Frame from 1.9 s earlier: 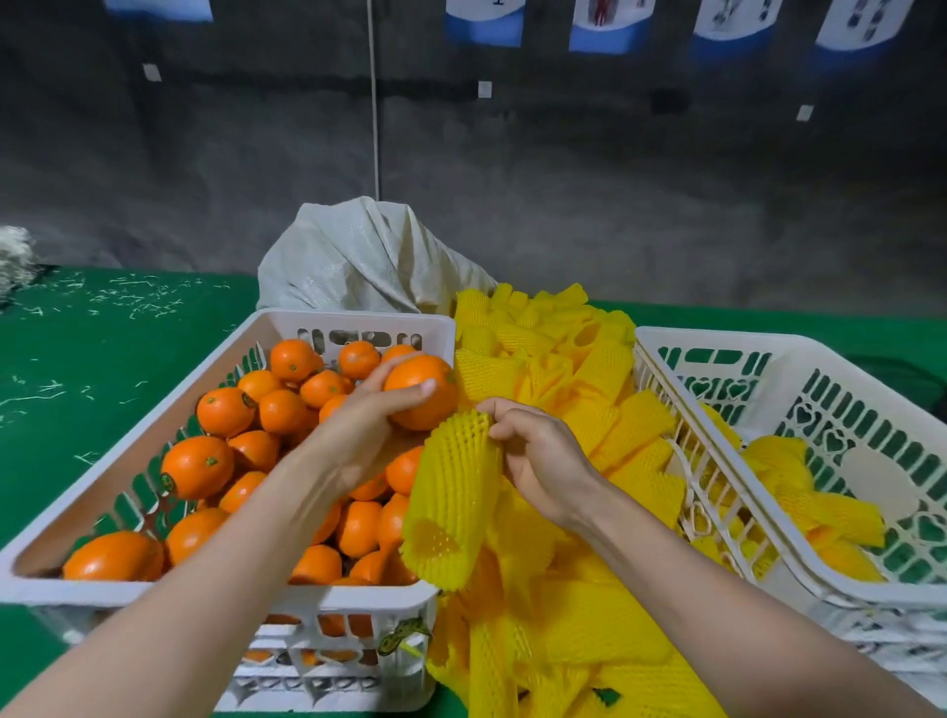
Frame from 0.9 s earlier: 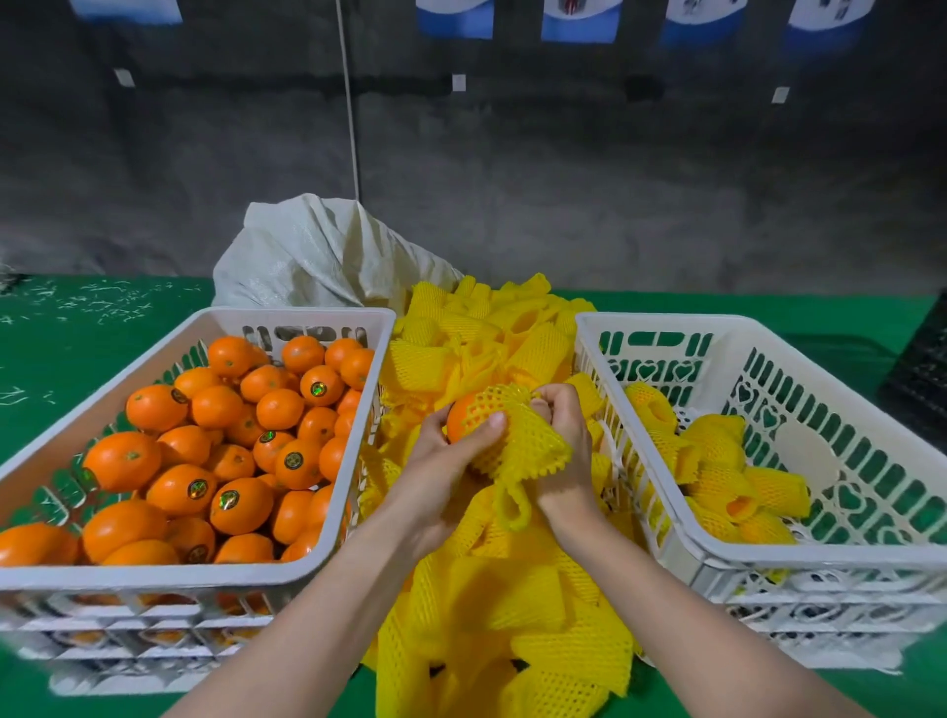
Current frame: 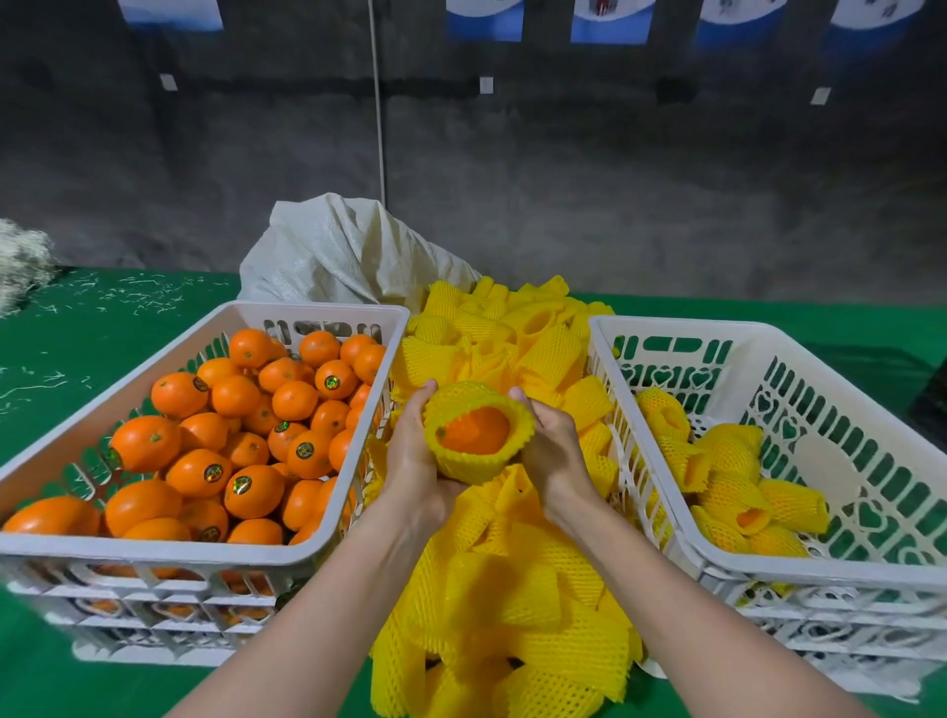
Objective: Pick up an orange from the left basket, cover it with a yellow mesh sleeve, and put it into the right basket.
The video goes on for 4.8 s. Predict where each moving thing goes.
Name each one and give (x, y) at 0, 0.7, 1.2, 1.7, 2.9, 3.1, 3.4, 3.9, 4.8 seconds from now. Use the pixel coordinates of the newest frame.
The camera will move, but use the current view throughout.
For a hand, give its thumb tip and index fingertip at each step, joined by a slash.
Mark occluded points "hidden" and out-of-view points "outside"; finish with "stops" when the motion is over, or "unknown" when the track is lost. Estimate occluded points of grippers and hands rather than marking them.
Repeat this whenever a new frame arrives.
orange: (476, 429) (503, 458) (507, 465) (492, 456) (725, 386) (731, 393) hidden hidden hidden
yellow mesh sleeve: (476, 429) (498, 454) (505, 459) (491, 452) (700, 387) (709, 391) (703, 408) (717, 407) (717, 407)
left hand: (435, 375)/(452, 386) (449, 382)/(459, 422) (474, 387)/(474, 431) (471, 391)/(520, 433) (681, 440)/(688, 434) (727, 481)/(716, 466) (734, 481)/(718, 447) (722, 468)/(709, 446) (351, 396)/(363, 388)
right hand: (512, 385)/(490, 418) (508, 400)/(470, 416) (504, 409)/(479, 427) (517, 405)/(508, 399) (689, 388)/(717, 348) (705, 386)/(737, 355) (699, 426)/(724, 388) (675, 439)/(672, 395) (428, 493)/(434, 497)

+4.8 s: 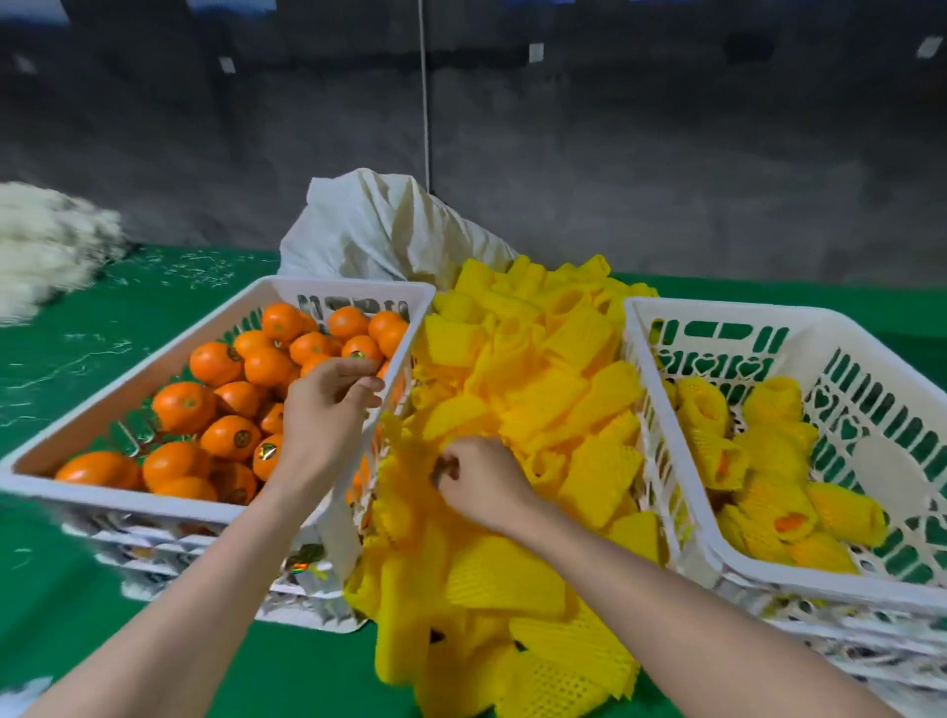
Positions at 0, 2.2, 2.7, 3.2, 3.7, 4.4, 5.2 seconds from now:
orange: hidden (282, 393) (302, 401) (322, 410) (341, 418) (319, 371) (485, 381)
yellow mesh sleeve: hidden (346, 327) (337, 323) (344, 323) (358, 307) (408, 328) (491, 459)
left hand: (363, 371)/(375, 362) (273, 419)/(309, 390) (390, 353)/(393, 337) (377, 371)/(390, 344) (328, 440)/(356, 388) (331, 376)/(341, 349) (490, 376)/(489, 352)
right hand: (440, 472)/(445, 476) (357, 345)/(355, 345) (349, 339)/(346, 352) (351, 340)/(351, 350) (359, 334)/(361, 344) (453, 314)/(435, 326) (497, 399)/(478, 396)

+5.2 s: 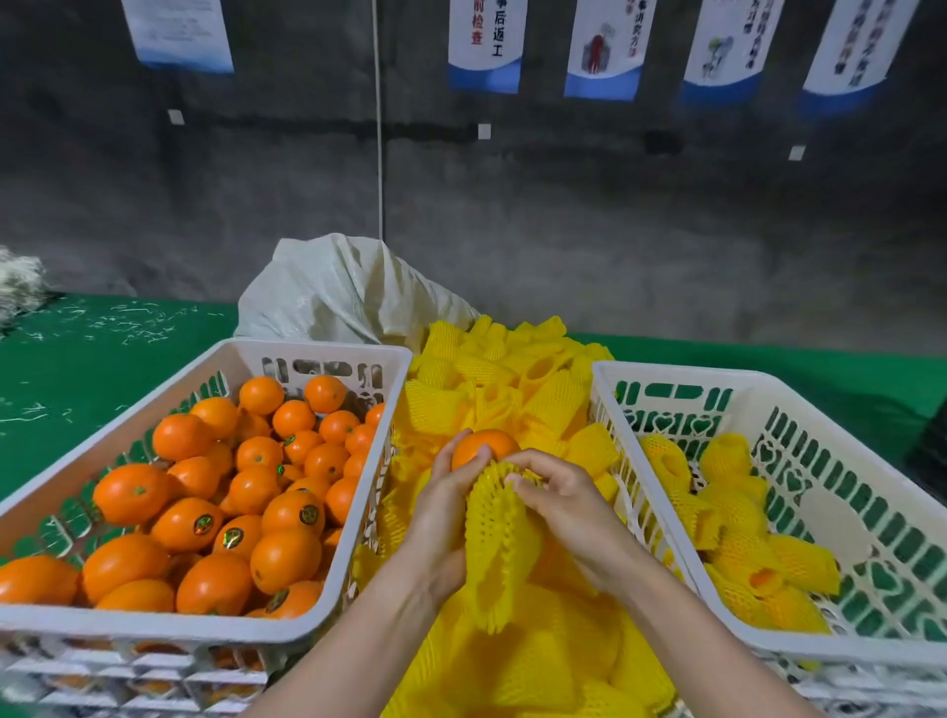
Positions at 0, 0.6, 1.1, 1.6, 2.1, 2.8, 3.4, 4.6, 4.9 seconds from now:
orange: (485, 456) (487, 493) (508, 554) (505, 545) (503, 529) (515, 551) (514, 558) (541, 543) (657, 502)
yellow mesh sleeve: (499, 540) (496, 556) (520, 569) (515, 568) (513, 546) (511, 554) (515, 548) (541, 539) (662, 499)
left hand: (494, 452)/(484, 425) (479, 482)/(479, 479) (480, 507)/(524, 521) (484, 490)/(503, 531) (454, 469)/(455, 532) (483, 490)/(509, 507) (493, 484)/(529, 508) (495, 479)/(541, 495) (568, 496)/(592, 504)
right hand: (500, 475)/(483, 474) (512, 510)/(511, 502) (552, 510)/(546, 528) (542, 514)/(505, 531) (538, 488)/(506, 497) (528, 509)/(506, 513) (547, 497)/(512, 503) (507, 572)/(534, 497) (615, 516)/(640, 457)

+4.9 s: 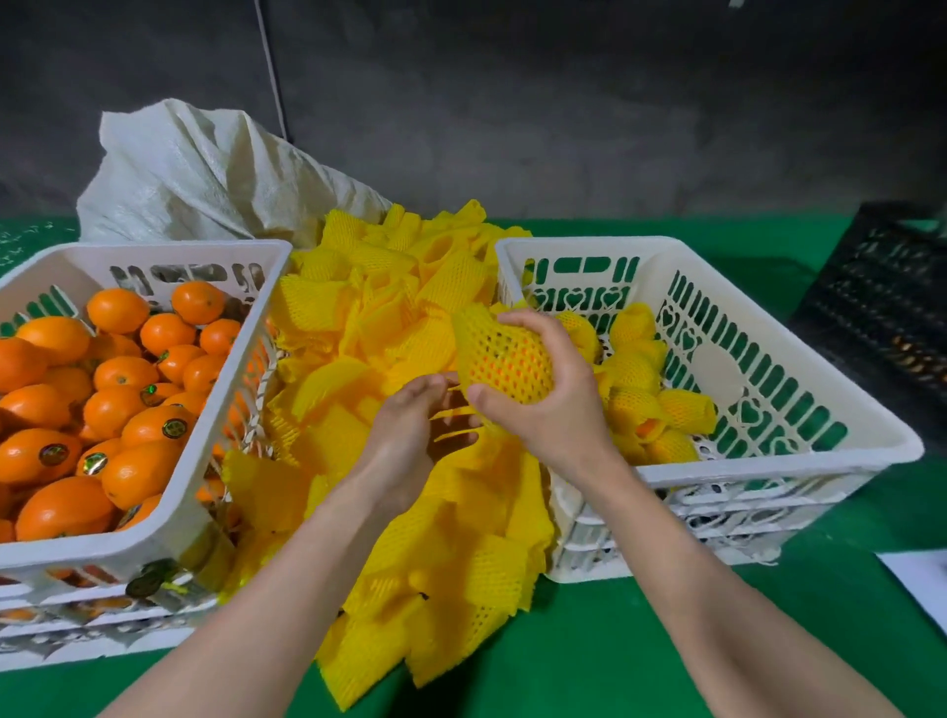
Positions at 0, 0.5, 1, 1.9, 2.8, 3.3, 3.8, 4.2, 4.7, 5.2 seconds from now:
orange: (511, 364) (630, 346) hidden hidden hidden hidden hidden hidden hidden hidden
yellow mesh sleeve: (502, 357) (622, 342) (618, 337) (610, 330) stops
orange: hidden hidden hidden hidden hidden (152, 436) (276, 343) (348, 384) (334, 420) (343, 435)
yellow mesh sleeve: hidden hidden hidden (367, 343) (261, 392) (280, 410) (313, 468) (385, 467) (361, 463) (350, 460)
left hand: (439, 374)/(463, 379) (558, 358)/(552, 348) (556, 357)/(557, 344) (309, 421)/(298, 383) (156, 394)/(146, 394) (177, 444)/(144, 400) (284, 359)/(275, 297) (334, 378)/(343, 355) (345, 430)/(349, 390) (306, 403)/(363, 404)
right hand: (467, 383)/(496, 320) (597, 330)/(639, 311) (551, 288)/(566, 266) (386, 335)/(383, 319) (284, 374)/(296, 366) (309, 392)/(314, 383) (320, 395)/(329, 375) (370, 406)/(368, 402) (368, 408)/(375, 418) (381, 382)/(394, 422)

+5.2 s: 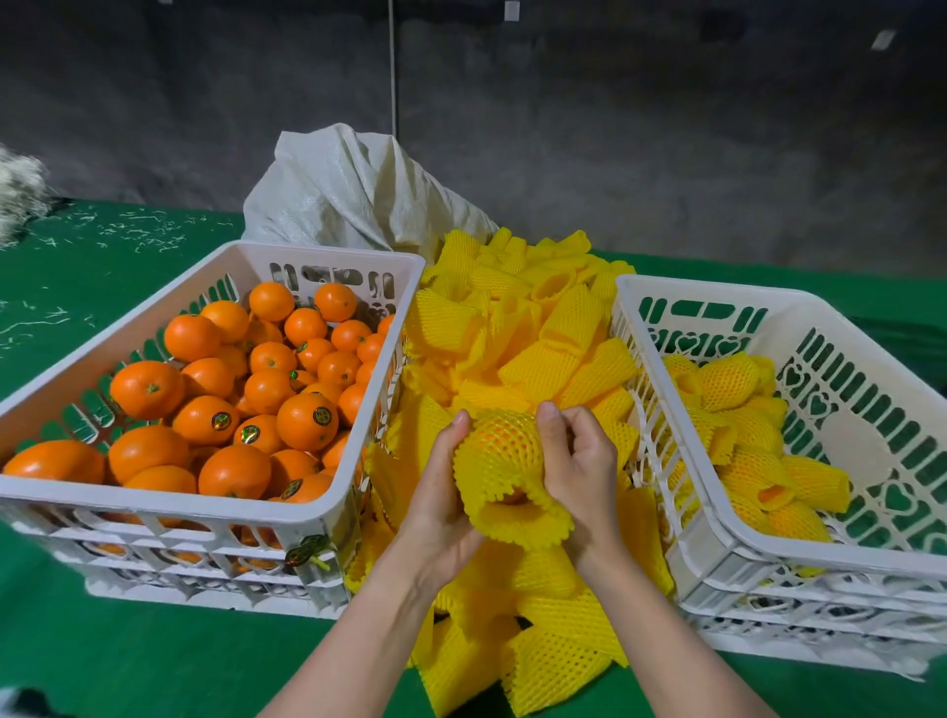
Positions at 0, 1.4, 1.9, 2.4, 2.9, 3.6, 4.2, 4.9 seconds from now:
orange: (503, 452) (514, 462) (517, 467) (510, 474) (509, 458) (728, 345) hidden hidden
yellow mesh sleeve: (507, 477) (516, 466) (516, 465) (506, 479) (511, 462) (732, 346) (669, 373) (682, 376)
left hand: (473, 416)/(525, 425) (478, 383)/(513, 410) (501, 400)/(509, 414) (514, 416)/(546, 432) (506, 405)/(523, 405) (657, 414)/(676, 401) (705, 441)/(707, 417) (571, 399)/(568, 375)
right hand: (542, 407)/(552, 448) (535, 412)/(516, 431) (525, 418)/(491, 419) (528, 407)/(540, 448) (528, 435)/(535, 399) (683, 341)/(723, 312) (661, 332)/(671, 325) (574, 368)/(569, 324)

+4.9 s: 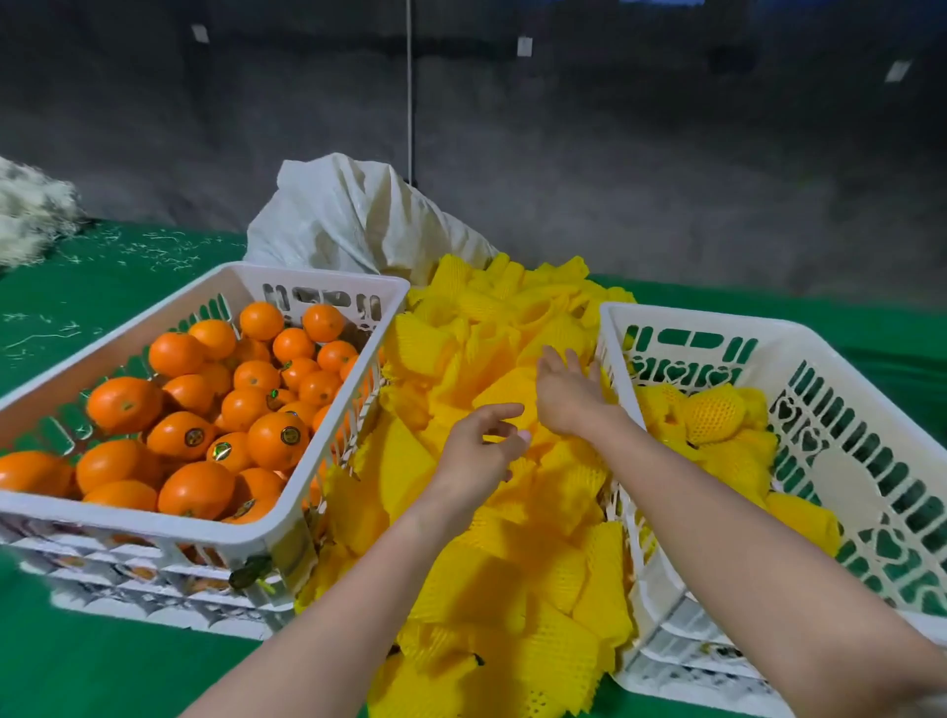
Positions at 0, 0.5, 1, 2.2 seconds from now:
orange: hidden hidden (287, 392) (438, 420)
yellow mesh sleeve: hidden (464, 446) (363, 401) (459, 530)
left hand: (528, 428)/(528, 404) (444, 429)/(446, 394) (290, 388)/(296, 379) (449, 411)/(447, 395)
right hand: (546, 396)/(544, 351) (489, 398)/(467, 379) (384, 388)/(395, 381) (450, 472)/(406, 447)

